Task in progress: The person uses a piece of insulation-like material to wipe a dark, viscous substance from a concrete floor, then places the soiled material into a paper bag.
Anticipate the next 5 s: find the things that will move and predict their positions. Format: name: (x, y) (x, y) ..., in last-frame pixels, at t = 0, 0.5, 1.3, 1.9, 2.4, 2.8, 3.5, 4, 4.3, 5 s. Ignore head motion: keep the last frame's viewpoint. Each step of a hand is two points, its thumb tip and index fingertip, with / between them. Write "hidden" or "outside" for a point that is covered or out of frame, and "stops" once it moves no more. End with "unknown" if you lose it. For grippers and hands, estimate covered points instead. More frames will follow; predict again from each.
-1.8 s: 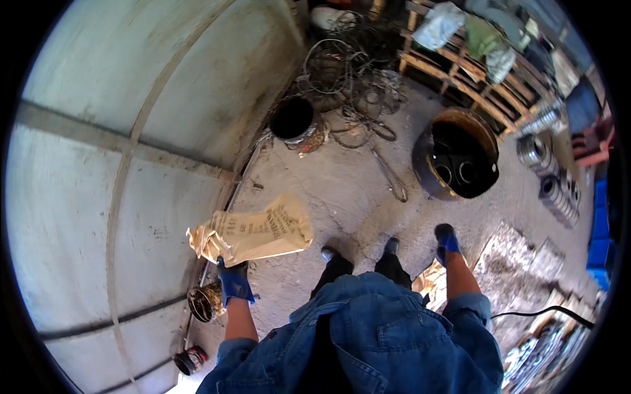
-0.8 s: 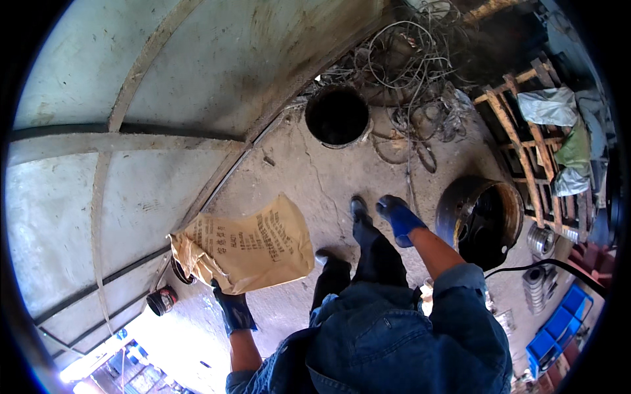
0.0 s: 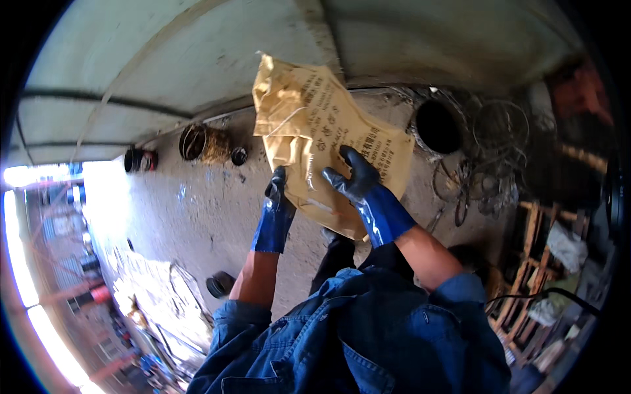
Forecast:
tan printed paper sack: (325, 143) (259, 167) (278, 187) (286, 167) (288, 162) (282, 181) (281, 181) (281, 221) (246, 245) (187, 245)
left hand: (278, 170)/(288, 163) (248, 191)/(268, 179) (262, 204)/(264, 207) (260, 191)/(231, 189) (267, 175)/(237, 156) (244, 192)/(244, 190) (268, 217)/(267, 217) (256, 256)/(261, 251) (245, 276)/(256, 273) (194, 263)/(200, 254)
right hand: (324, 178)/(341, 151) (279, 222)/(275, 191) (282, 170)/(288, 169) (305, 149)/(308, 145) (300, 165)/(301, 160) (297, 162)/(298, 157) (326, 132)/(329, 128) (310, 142)/(315, 138) (341, 131)/(349, 127) (289, 136)/(298, 134)

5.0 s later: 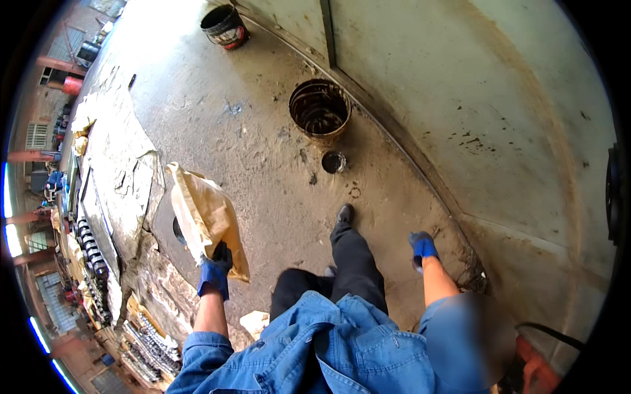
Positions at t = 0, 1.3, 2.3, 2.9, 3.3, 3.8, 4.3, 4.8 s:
tan printed paper sack: (206, 219) (227, 164) (247, 199) (379, 238) (416, 244) (416, 229) (417, 259) (417, 259)
small greasy metal bowl: (333, 162) (334, 179) (421, 285) (414, 348) (422, 374) (433, 346) (411, 320) (428, 337)
left hand: (203, 250)/(215, 243) (213, 184)/(220, 185) (229, 212)/(245, 223) (344, 261)/(347, 272) (395, 269)/(392, 278) (406, 253)/(401, 253) (362, 346)/(359, 338) (397, 325)/(395, 316)
right hand: (409, 238)/(413, 241) (344, 179)/(343, 188) (412, 294)/(412, 290) (410, 353)/(411, 349) (415, 376)/(417, 372) (429, 351)/(427, 347) (410, 325)/(408, 323) (420, 342)/(423, 339)

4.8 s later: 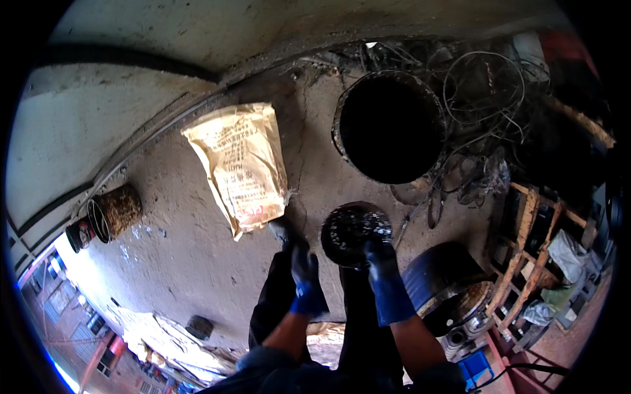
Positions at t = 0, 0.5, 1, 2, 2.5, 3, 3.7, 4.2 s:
small greasy metal bowl: (356, 234) (407, 232) (424, 243) hidden hidden hidden hidden hidden
left hand: (313, 253)/(300, 245) (350, 138)/(344, 130) (328, 95)/(323, 96) (364, 131)/(347, 103) (347, 142)/(335, 100) (337, 137)/(330, 91) (329, 135)/(331, 94) (312, 104)/(327, 80)
right hand: (365, 247)/(369, 235) (410, 242)/(411, 229) (421, 257)/(428, 246) (363, 94)/(362, 88) (351, 94)/(349, 89) (352, 79)/(350, 74) (339, 88)/(343, 76) (374, 55)/(359, 49)

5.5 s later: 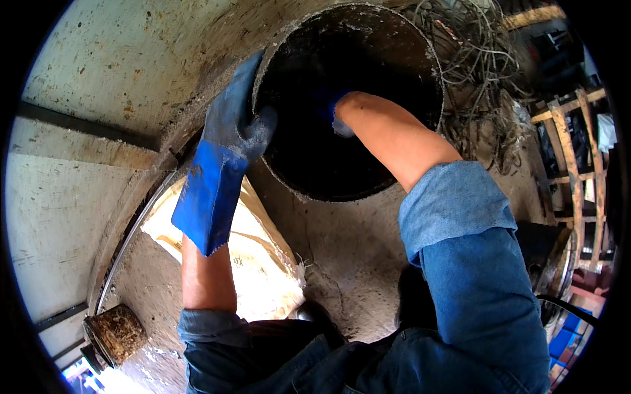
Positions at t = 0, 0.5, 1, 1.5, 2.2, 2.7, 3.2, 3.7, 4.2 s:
tan printed paper sack: (246, 256) (246, 256) (246, 256) (246, 256) (246, 256) (246, 256) (215, 261) (219, 251) (211, 256)
small greasy metal bowl: hidden hidden (324, 119) (374, 132) (448, 45) (272, 166) (252, 219) (279, 224) (247, 239)
left hand: (264, 106)/(263, 54) (281, 101)/(264, 53) (286, 88)/(267, 55) (281, 71)/(266, 64) (238, 135)/(220, 138) (283, 235)/(244, 223) (282, 245)/(245, 230) (243, 251)/(229, 238) (227, 268)/(212, 251)
right hand: (296, 86)/(307, 84) (314, 83)/(328, 77) (355, 98)/(357, 95) (409, 127)/(389, 119) (483, 60)/(465, 57) (312, 164)/(297, 169) (267, 220)/(259, 220) (289, 226)/(285, 217) (256, 225)/(243, 208)

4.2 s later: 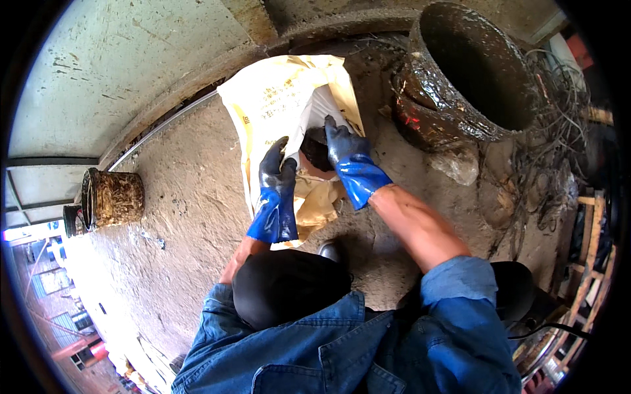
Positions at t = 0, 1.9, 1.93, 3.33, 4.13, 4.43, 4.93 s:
tan printed paper sack: (288, 138) (358, 167) stops
small greasy metal bowl: (318, 150) (564, 109) (569, 121) hidden hidden (502, 93) (487, 94)
left hand: (290, 161)/(287, 137) (474, 59)/(466, 54) (483, 67)/(472, 55) (526, 104)/(508, 79) (512, 84)/(491, 58) (511, 81)/(489, 54) (518, 87)/(496, 57)
right hand: (334, 141)/(330, 121) (574, 132)/(564, 129) (572, 133)/(563, 130) (482, 84)/(477, 85) (504, 95)/(489, 91) (507, 108)/(501, 98) (496, 109)/(489, 104)

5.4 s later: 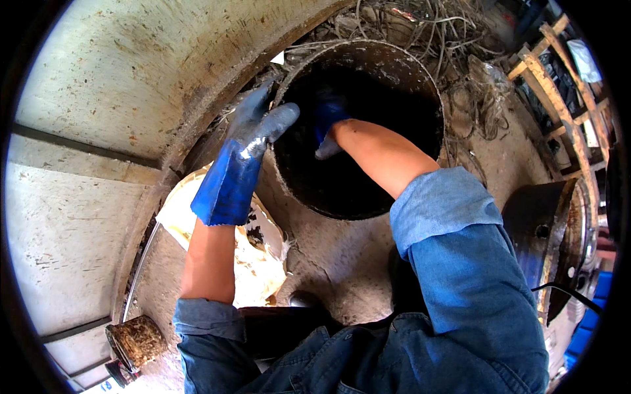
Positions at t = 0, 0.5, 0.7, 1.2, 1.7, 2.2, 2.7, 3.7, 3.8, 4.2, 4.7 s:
small greasy metal bowl: (312, 101) (313, 105) (313, 106) (310, 111) (304, 128) (345, 147) (347, 113) hidden hidden hidden hidden
left hand: (281, 109)/(277, 85) (274, 113)/(275, 84) (273, 114)/(274, 83) (284, 106)/(283, 79) (273, 93)/(271, 80) (282, 91)/(274, 80) (292, 88)/(280, 75) (314, 110)/(291, 78) (313, 108)/(294, 79) (305, 111)/(286, 80) (306, 116)/(293, 82)
right hand: (315, 104)/(316, 96) (303, 114)/(302, 105) (305, 121)/(303, 111) (316, 131)/(309, 122) (338, 130)/(327, 118) (364, 130)/(345, 115) (361, 108)/(360, 108) (339, 106)/(341, 105) (340, 104)/(342, 104) (335, 89)/(334, 91) (323, 86)/(320, 89)

